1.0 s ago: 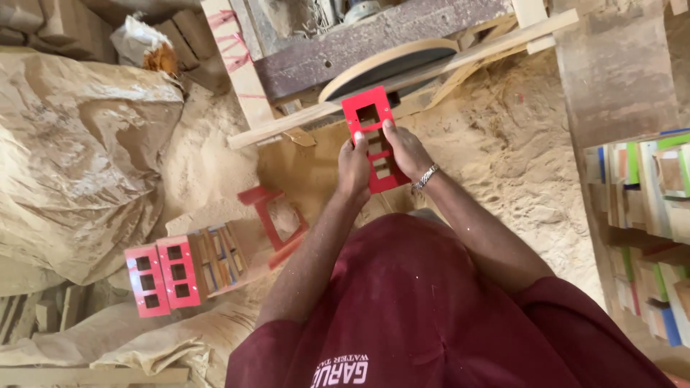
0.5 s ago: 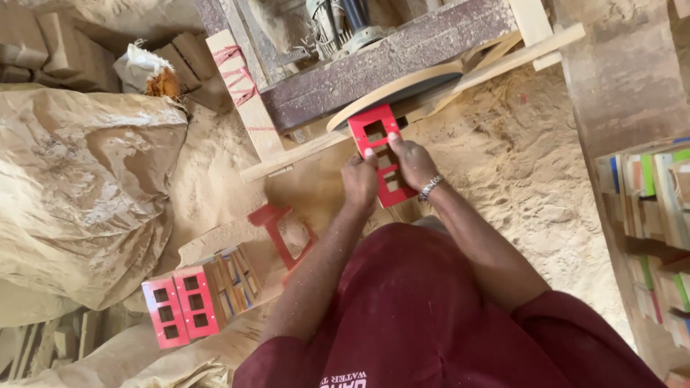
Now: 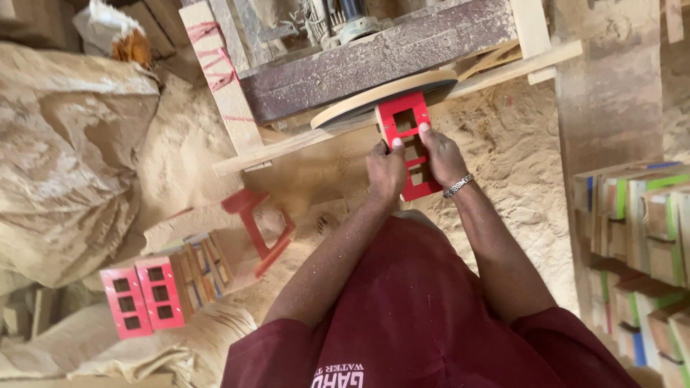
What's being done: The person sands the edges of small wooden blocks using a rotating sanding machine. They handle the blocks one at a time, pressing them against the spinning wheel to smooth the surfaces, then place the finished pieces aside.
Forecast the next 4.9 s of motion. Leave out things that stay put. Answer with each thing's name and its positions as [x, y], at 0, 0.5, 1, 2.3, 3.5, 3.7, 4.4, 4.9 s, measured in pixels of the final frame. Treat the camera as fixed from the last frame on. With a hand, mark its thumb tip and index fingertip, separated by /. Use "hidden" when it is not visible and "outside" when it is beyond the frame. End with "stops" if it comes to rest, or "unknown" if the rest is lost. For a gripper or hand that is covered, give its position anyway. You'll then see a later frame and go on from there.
red-faced wooden block with three square holes: [411, 147] [423, 139] [422, 188] [405, 142] [302, 148] [303, 145] [368, 103] [385, 86]
left hand: [398, 142]/[400, 144] [410, 138]/[411, 143] [407, 214]/[394, 178] [389, 137]/[394, 150] [285, 164]/[288, 158] [287, 161]/[288, 153] [348, 120]/[349, 113] [369, 104]/[372, 103]
right hand: [427, 125]/[415, 147] [437, 121]/[425, 138] [437, 207]/[430, 177] [421, 122]/[412, 137] [346, 133]/[338, 155] [348, 127]/[339, 151] [419, 81]/[403, 109] [439, 64]/[424, 90]

